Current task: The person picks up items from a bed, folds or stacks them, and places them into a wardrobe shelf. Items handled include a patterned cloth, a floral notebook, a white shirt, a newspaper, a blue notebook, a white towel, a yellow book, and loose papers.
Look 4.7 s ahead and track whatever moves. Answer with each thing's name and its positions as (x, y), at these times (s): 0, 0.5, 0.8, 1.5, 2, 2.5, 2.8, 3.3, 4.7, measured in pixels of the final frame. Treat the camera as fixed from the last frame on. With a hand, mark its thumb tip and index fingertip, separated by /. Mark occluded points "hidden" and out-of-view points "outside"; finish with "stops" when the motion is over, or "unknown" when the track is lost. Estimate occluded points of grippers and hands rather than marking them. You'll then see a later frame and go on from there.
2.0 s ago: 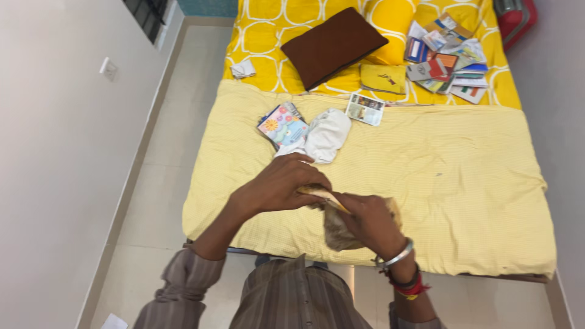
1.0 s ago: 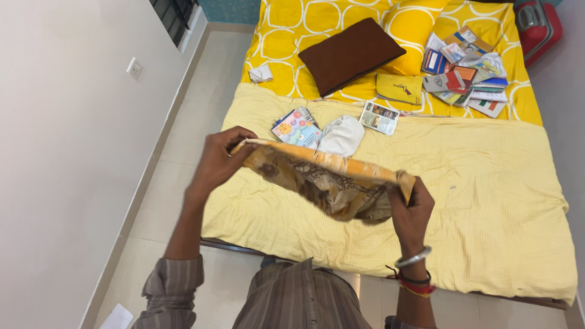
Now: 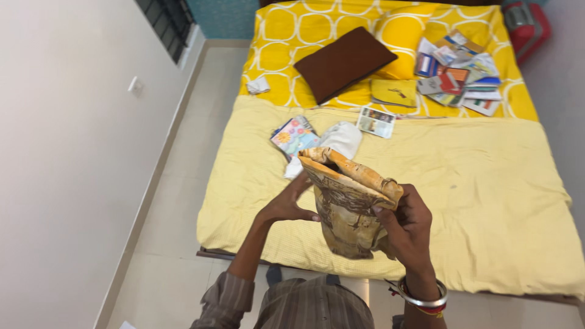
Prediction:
yellow and brown patterned cloth: (349, 201) (378, 225) (392, 267) outside outside hidden hidden hidden hidden
left hand: (320, 221)/(317, 164) (332, 231)/(343, 213) (321, 253)/(338, 241) outside outside outside unknown
right hand: (380, 205)/(384, 196) (417, 248)/(451, 203) (444, 290)/(441, 286) outside unknown

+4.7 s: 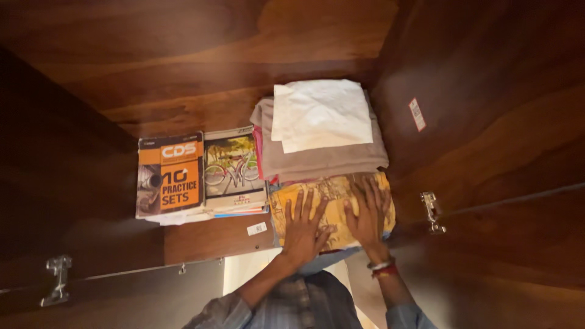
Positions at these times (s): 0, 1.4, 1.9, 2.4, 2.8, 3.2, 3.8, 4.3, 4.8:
yellow and brown patterned cloth: (333, 210) (305, 204) stops
left hand: (333, 229)/(324, 197) outside outside outside outside unknown
right hand: (346, 202)/(353, 182) outside outside outside outside outside outside outside outside

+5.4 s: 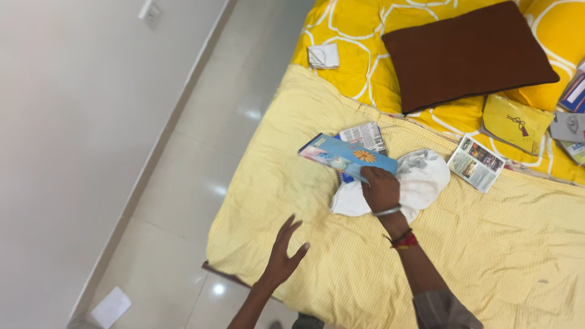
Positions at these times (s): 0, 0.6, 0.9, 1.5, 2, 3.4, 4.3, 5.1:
floral notebook: (347, 157) (369, 294) outside outside outside hidden outside hidden
left hand: (309, 245)/(301, 221) outside/(314, 296) outside outside outside outside outside outside
right hand: (363, 180)/(363, 172) outside outside outside outside unknown

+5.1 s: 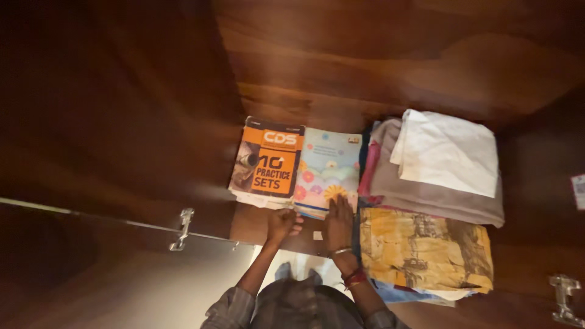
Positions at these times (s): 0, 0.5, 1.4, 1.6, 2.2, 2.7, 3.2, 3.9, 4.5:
left hand: (295, 207)/(299, 212) (294, 214)/(281, 189) outside outside outside outside outside outside outside
right hand: (330, 212)/(333, 193) (332, 220)/(344, 198) outside/(325, 322) outside outside outside outside outside outside

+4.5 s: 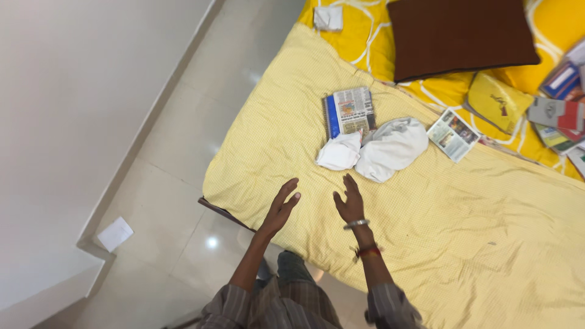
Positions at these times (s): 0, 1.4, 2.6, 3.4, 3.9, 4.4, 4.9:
white cloth with orange stripes: (339, 153) (324, 173) (451, 269) outside outside outside (426, 294)
left hand: (299, 195)/(297, 180) (314, 210)/(300, 175) (397, 202)/(393, 177) (493, 291)/(492, 277) outside outside/(530, 328) (443, 286)/(446, 257)
right hand: (332, 190)/(344, 172) (337, 203)/(337, 186) outside/(554, 317) outside outside outside (476, 296)/(455, 278)

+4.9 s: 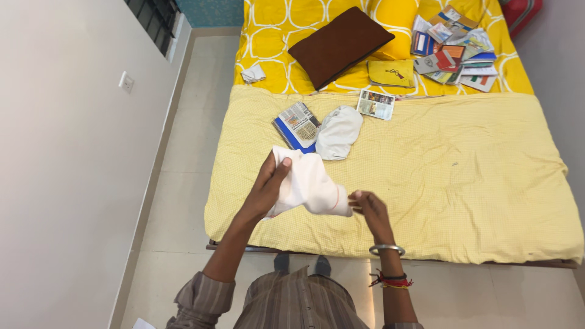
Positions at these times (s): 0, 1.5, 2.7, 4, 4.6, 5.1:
white cloth with orange stripes: (306, 186) (312, 174) (295, 161) outside outside hidden
left hand: (289, 160)/(296, 155) (256, 144)/(247, 139) (301, 145)/(306, 133) outside unknown
right hand: (359, 192)/(352, 194) (371, 184)/(383, 187) (331, 158)/(327, 159) outside unknown

